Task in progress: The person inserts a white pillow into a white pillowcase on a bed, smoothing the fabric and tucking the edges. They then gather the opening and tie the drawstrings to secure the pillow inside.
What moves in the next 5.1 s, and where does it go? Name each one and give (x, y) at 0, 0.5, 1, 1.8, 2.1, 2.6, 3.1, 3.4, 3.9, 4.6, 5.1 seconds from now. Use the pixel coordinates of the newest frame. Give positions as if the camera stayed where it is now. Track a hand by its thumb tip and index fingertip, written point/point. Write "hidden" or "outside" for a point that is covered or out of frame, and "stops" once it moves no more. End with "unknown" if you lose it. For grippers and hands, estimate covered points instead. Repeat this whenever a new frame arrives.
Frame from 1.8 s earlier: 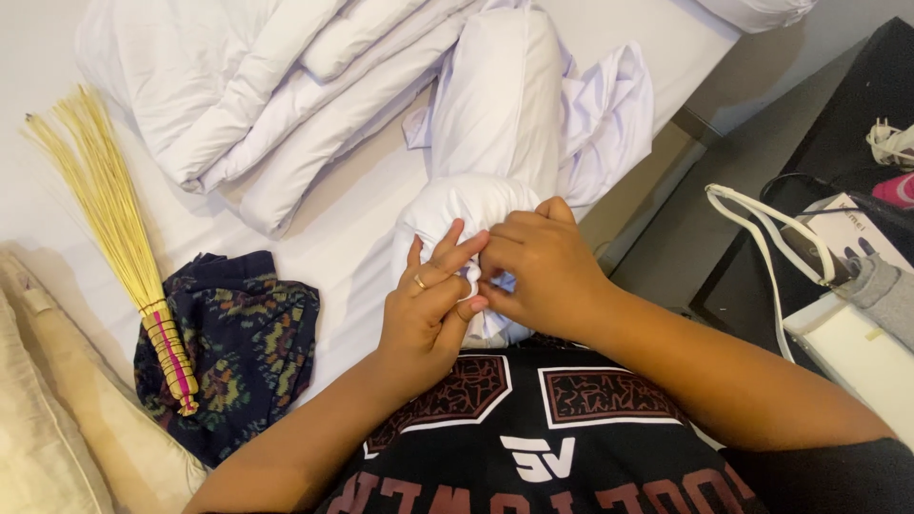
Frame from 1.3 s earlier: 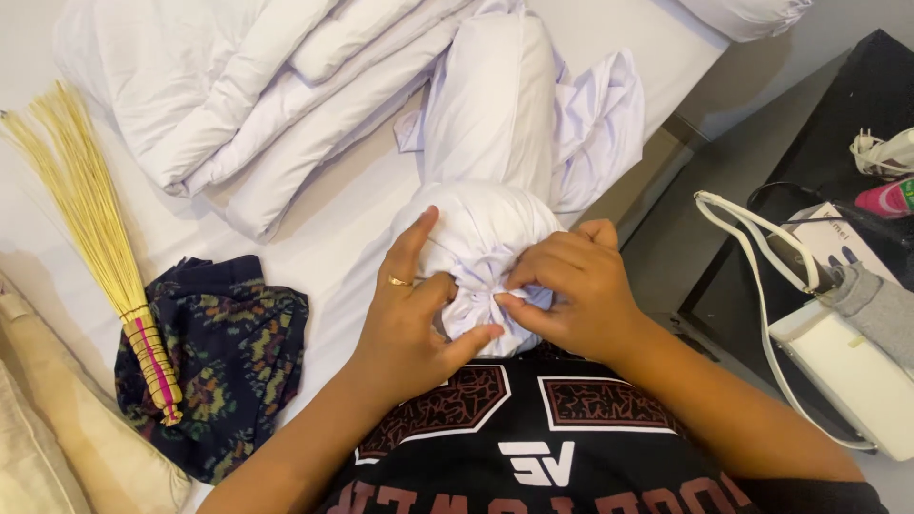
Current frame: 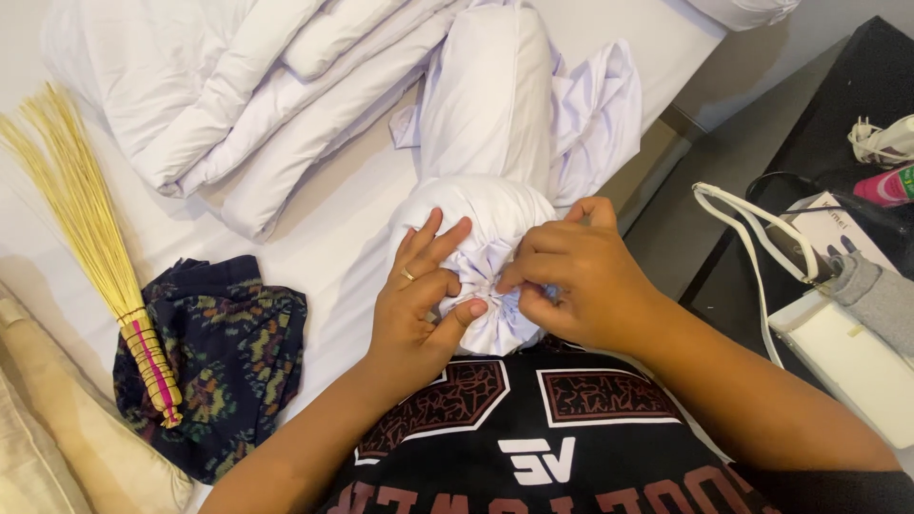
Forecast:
white bolster pillow in drawstring case: (483, 176) (478, 173) (483, 168) (482, 165) (486, 179) (487, 184) (428, 206) (433, 203) (429, 214) (457, 193) (450, 176)
left hand: (492, 304)/(457, 310) (496, 312)/(460, 312) (482, 310)/(446, 312) (498, 333)/(460, 324) (503, 324)/(462, 319) (505, 320)/(466, 316) (379, 319)/(344, 328) (314, 306)/(294, 318) (392, 330)/(374, 318) (392, 261)/(398, 272) (352, 130)/(348, 128)
right hand: (514, 280)/(513, 290) (476, 275)/(501, 283) (475, 276)/(496, 270) (493, 286)/(462, 234) (500, 282)/(459, 249) (487, 270)/(457, 254) (435, 351)/(389, 273) (396, 326)/(360, 286) (489, 309)/(450, 262) (462, 226)/(470, 235) (461, 200)/(451, 190)

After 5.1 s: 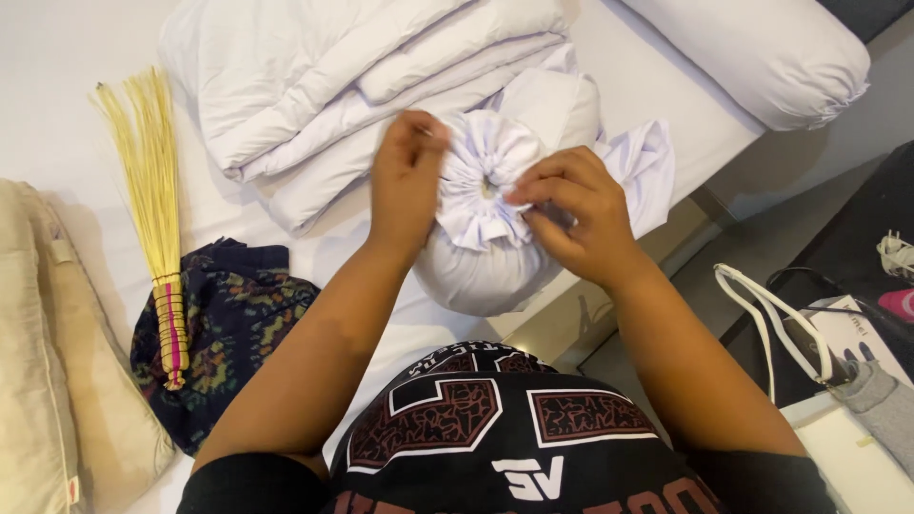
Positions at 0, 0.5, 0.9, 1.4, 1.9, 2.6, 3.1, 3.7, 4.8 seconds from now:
white bolster pillow in drawstring case: (514, 186) (519, 176) (514, 168) (526, 171) (515, 175) (441, 226) (494, 233) (616, 82) (511, 182)
left hand: (441, 133)/(440, 130) (491, 254)/(504, 259) (486, 246)/(501, 243) (495, 254)/(508, 241) (494, 266)/(476, 169) (328, 309)/(289, 231) (507, 224)/(474, 176) (545, 167)/(542, 97) (437, 247)/(390, 205)
right hand: (519, 207)/(513, 197) (550, 185)/(539, 202) (555, 212)/(530, 203) (533, 251)/(534, 245) (476, 260)/(497, 221) (472, 288)/(462, 244) (542, 243)/(565, 222) (828, 98)/(831, 53) (602, 201)/(635, 137)

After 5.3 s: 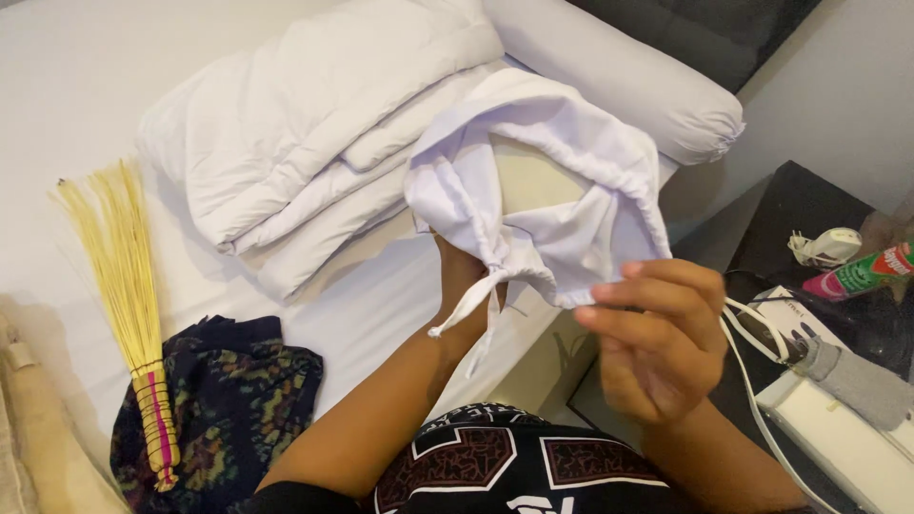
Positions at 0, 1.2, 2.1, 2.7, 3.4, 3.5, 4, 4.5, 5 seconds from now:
white bolster pillow in drawstring case: (536, 193) (609, 158) (564, 259) (567, 267) (556, 270) (558, 262) (554, 250) (545, 243) (569, 191)
left hand: (521, 270)/(436, 215) (583, 194)/(553, 171) (486, 369)/(501, 321) (520, 383)/(520, 342) (484, 392)/(502, 349) (496, 354)/(507, 328) (440, 337)/(491, 353) (496, 304)/(492, 246) (534, 258)/(541, 225)
right hand: (593, 326)/(575, 314) (424, 431)/(413, 431) (600, 343)/(610, 325) (617, 323)/(597, 315) (593, 296)/(580, 318) (583, 284)/(568, 309) (644, 380)/(611, 362) (591, 279)/(579, 228) (584, 250)/(590, 255)

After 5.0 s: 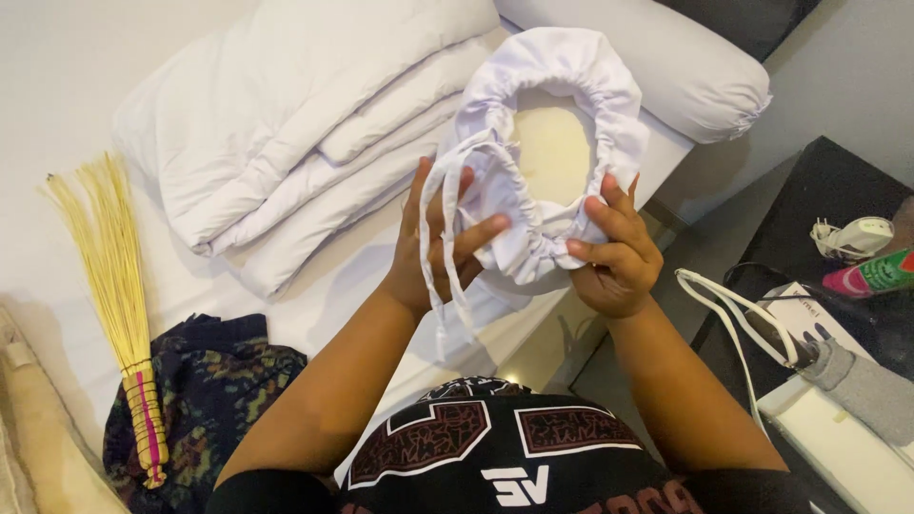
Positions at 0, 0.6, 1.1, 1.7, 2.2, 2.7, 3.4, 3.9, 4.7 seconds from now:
white bolster pillow in drawstring case: (543, 178) (620, 187) (608, 181) (593, 187) (572, 194) (558, 191) (542, 157) (596, 191) (604, 172)
left hand: (506, 251)/(511, 218) (477, 244)/(516, 217) (388, 203)/(276, 132) (495, 278)/(471, 311) (319, 326)/(333, 355) (352, 329)/(338, 350) (481, 289)/(461, 253) (531, 278)/(507, 267) (508, 216)/(504, 174)
right hand: (559, 241)/(565, 246) (526, 223)/(520, 195) (515, 236)/(502, 219) (546, 231)/(547, 225) (536, 251)/(534, 250) (529, 230)/(529, 214) (483, 263)/(454, 196) (526, 194)/(533, 193) (555, 113)/(549, 124)

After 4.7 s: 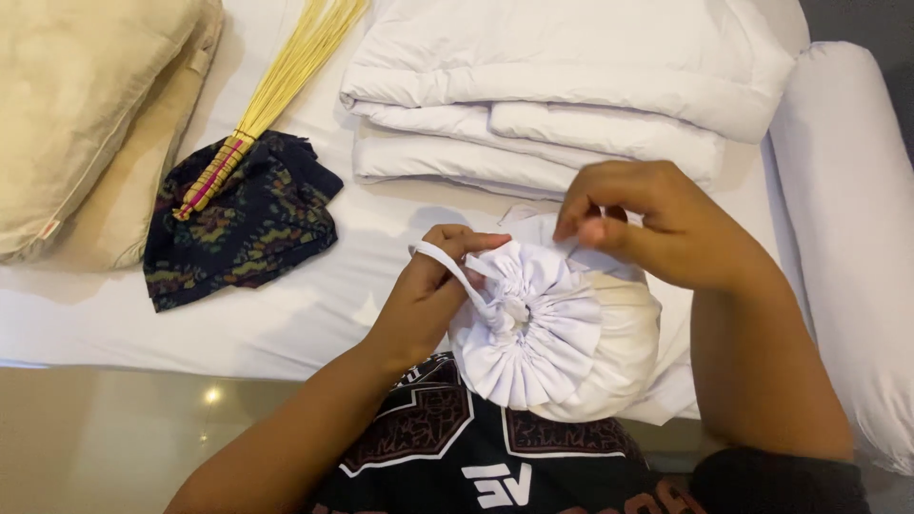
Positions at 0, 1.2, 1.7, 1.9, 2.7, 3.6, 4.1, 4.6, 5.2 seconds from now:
white bolster pillow in drawstring case: (578, 321) (576, 326) (589, 310) (586, 311) (600, 302) (596, 299) (584, 303) (557, 307) (542, 302)
left hand: (477, 276)/(507, 241) (485, 283)/(491, 268) (493, 282)/(495, 268) (472, 316)/(495, 259) (487, 296)/(483, 267) (478, 281)/(472, 286) (481, 266)/(499, 263) (446, 286)/(444, 274) (464, 361)/(461, 366)
right hand: (570, 231)/(572, 237) (584, 269)/(597, 230) (520, 395)/(535, 245) (537, 388)/(556, 250) (536, 360)/(590, 240) (492, 357)/(550, 240) (542, 391)/(524, 244) (490, 310)/(446, 255) (469, 289)/(429, 283)

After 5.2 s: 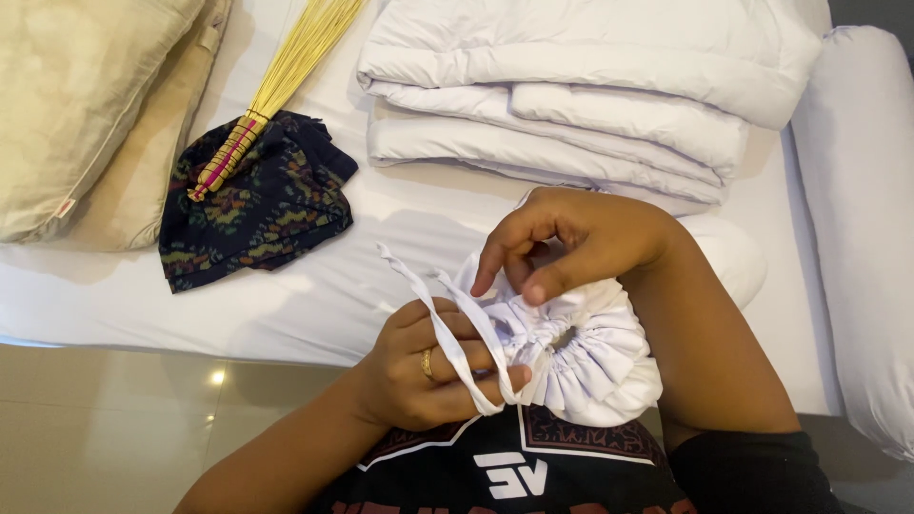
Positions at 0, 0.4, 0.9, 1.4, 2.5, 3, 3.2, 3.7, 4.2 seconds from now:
white bolster pillow in drawstring case: (607, 314) (611, 315) (612, 313) (617, 313) (637, 307) (592, 312) (539, 316) (502, 324) (554, 337)
left hand: (520, 373)/(521, 379) (517, 353)/(519, 361) (486, 275)/(486, 287) (512, 266)/(500, 284) (479, 264)/(490, 250) (473, 295)/(469, 284) (438, 299)/(440, 292) (334, 261)/(347, 267) (358, 273)/(361, 278)
right hand: (534, 301)/(485, 293) (499, 265)/(482, 268) (494, 247)/(492, 247) (513, 274)/(540, 267) (489, 259)/(486, 258) (436, 360)/(461, 300) (428, 346)/(447, 319) (396, 361)/(413, 337) (388, 317)/(417, 315)

